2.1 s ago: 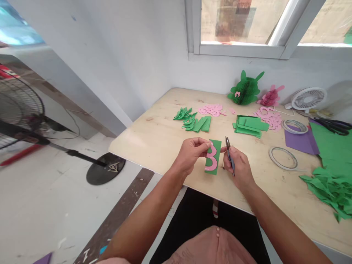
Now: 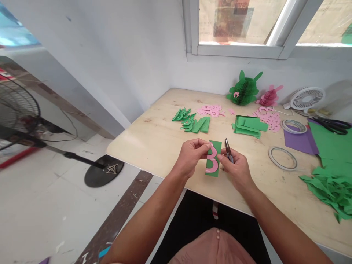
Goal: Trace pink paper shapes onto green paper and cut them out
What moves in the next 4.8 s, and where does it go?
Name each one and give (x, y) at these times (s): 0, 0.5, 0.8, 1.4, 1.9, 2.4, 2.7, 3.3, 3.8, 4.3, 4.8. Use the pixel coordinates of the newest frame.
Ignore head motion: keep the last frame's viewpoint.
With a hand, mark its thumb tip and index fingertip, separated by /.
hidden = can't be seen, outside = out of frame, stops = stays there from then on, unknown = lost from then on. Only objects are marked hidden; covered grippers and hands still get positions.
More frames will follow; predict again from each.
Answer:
green paper with pink 3-shaped template: (213, 158) (217, 161) (217, 161) (217, 162) (217, 162) (217, 162) (216, 162) (217, 162) (217, 162) (216, 162) (206, 154)
small thread snips: (229, 151) (230, 151) (230, 151) (230, 151) (229, 152) (229, 151) (229, 151) (230, 151) (230, 151) (229, 151) (218, 151)
left hand: (215, 144)/(211, 148) (220, 148)/(216, 151) (219, 148)/(216, 151) (219, 148)/(216, 151) (219, 148)/(216, 152) (219, 148)/(216, 151) (219, 148)/(216, 152) (222, 151)/(217, 153) (222, 154)/(216, 157) (221, 154)/(217, 157) (211, 145)/(205, 149)
right hand: (217, 155)/(218, 155) (218, 154)/(219, 156) (218, 155)/(219, 157) (218, 155)/(219, 158) (218, 155)/(218, 158) (217, 156)/(218, 158) (217, 155)/(218, 157) (217, 154)/(219, 159) (217, 155)/(219, 158) (216, 155)/(219, 159) (218, 153)/(214, 162)

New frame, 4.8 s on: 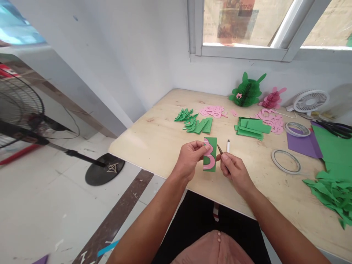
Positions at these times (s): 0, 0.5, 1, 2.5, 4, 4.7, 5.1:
left hand: (214, 146)/(209, 151) (220, 148)/(213, 153) (220, 147)/(213, 152) (219, 147)/(212, 152) (221, 149)/(214, 153) stops
right hand: (221, 155)/(216, 164) (223, 154)/(227, 172) stops

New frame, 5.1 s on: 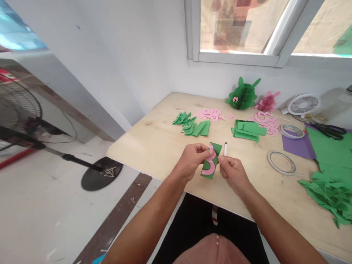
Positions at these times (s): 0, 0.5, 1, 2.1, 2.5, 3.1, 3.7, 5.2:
green paper with pink 3-shaped template: (210, 161) (210, 161) (210, 161) (210, 161) (209, 161) (207, 158) (212, 166) (216, 169)
small thread snips: (218, 156) (218, 156) (218, 156) (218, 156) (217, 155) (220, 156) (233, 155) (232, 155)
left hand: (218, 152)/(210, 156) (218, 152)/(211, 156) (217, 152)/(210, 156) (217, 152)/(210, 156) (216, 151)/(209, 156) (213, 149)/(206, 154) (221, 158)/(213, 161) (226, 163)/(217, 165)
right hand: (218, 156)/(225, 172) (218, 156)/(224, 172) (218, 156)/(225, 173) (218, 157)/(223, 170) (218, 156)/(217, 167) (213, 161)/(213, 166) (220, 157)/(221, 157) (219, 160)/(228, 165)

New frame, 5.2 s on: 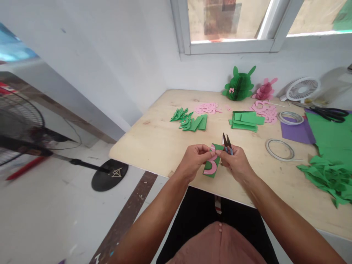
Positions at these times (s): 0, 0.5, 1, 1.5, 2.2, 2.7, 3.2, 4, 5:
green paper with pink 3-shaped template: (212, 161) (212, 162) (212, 162) (211, 162) (201, 155) (202, 155) (203, 157) (205, 160) (195, 153)
small thread snips: (228, 145) (227, 145) (225, 146) (224, 147) (211, 152) (211, 152) (210, 152) (211, 152) (212, 148)
left hand: (221, 153)/(213, 156) (218, 152)/(213, 153) (216, 151)/(212, 153) (214, 151)/(211, 153) (202, 144)/(200, 146) (202, 143)/(200, 146) (203, 145)/(201, 147) (204, 146)/(202, 149) (195, 142)/(193, 143)
right hand: (215, 151)/(225, 156) (214, 152)/(223, 156) (213, 153)/(221, 157) (211, 153)/(218, 157) (212, 152)/(210, 164) (211, 152)/(210, 164) (211, 151)/(211, 165) (210, 151)/(219, 167) (213, 149)/(212, 161)

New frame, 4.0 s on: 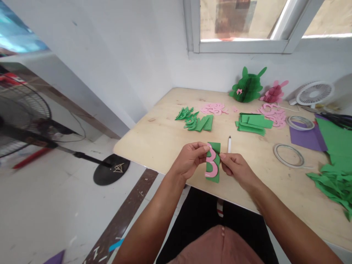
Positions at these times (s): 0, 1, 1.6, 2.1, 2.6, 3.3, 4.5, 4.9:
green paper with pink 3-shaped template: (213, 162) (202, 154) (205, 164) (201, 168) (202, 168) (201, 166) (204, 165) (205, 169)
small thread snips: (219, 155) (219, 150) (219, 151) (216, 155) (215, 155) (218, 152) (215, 165) (215, 167)
left hand: (212, 148)/(209, 151) (204, 143)/(200, 144) (212, 152)/(209, 154) (209, 158)/(207, 160) (211, 159)/(210, 161) (208, 154)/(205, 155) (203, 155)/(202, 156) (205, 158)/(203, 160)
right hand: (219, 153)/(226, 170) (221, 152)/(218, 163) (221, 152)/(218, 164) (218, 156)/(216, 168) (216, 156)/(226, 172) (220, 152)/(217, 165) (215, 167)/(213, 180) (215, 168)/(214, 182)

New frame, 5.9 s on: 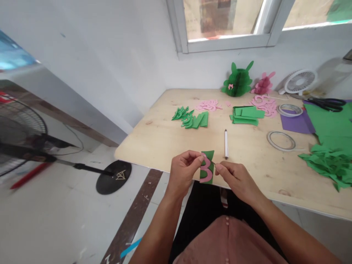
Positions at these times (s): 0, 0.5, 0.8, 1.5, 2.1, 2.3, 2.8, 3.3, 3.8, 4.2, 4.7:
green paper with pink 3-shaped template: (207, 167) (208, 170) (208, 172) (213, 180) (217, 183) (218, 183) (220, 180) stops
small thread snips: (214, 164) (215, 166) (215, 168) (224, 176) (226, 171) (227, 170) hidden hidden hidden hidden hidden
left hand: (206, 157)/(204, 158) (205, 160)/(204, 161) (205, 160)/(204, 161) (211, 162)/(208, 166) (214, 164)/(211, 168) (215, 164)/(213, 166) (217, 163)/(214, 166) stops
right hand: (216, 164)/(217, 178) (215, 167)/(216, 181) (215, 167)/(220, 183) (219, 167)/(228, 186) (222, 171)/(229, 186) (223, 171)/(232, 186) (224, 170)/(223, 186) (222, 170)/(219, 183) (223, 171)/(223, 186) stops

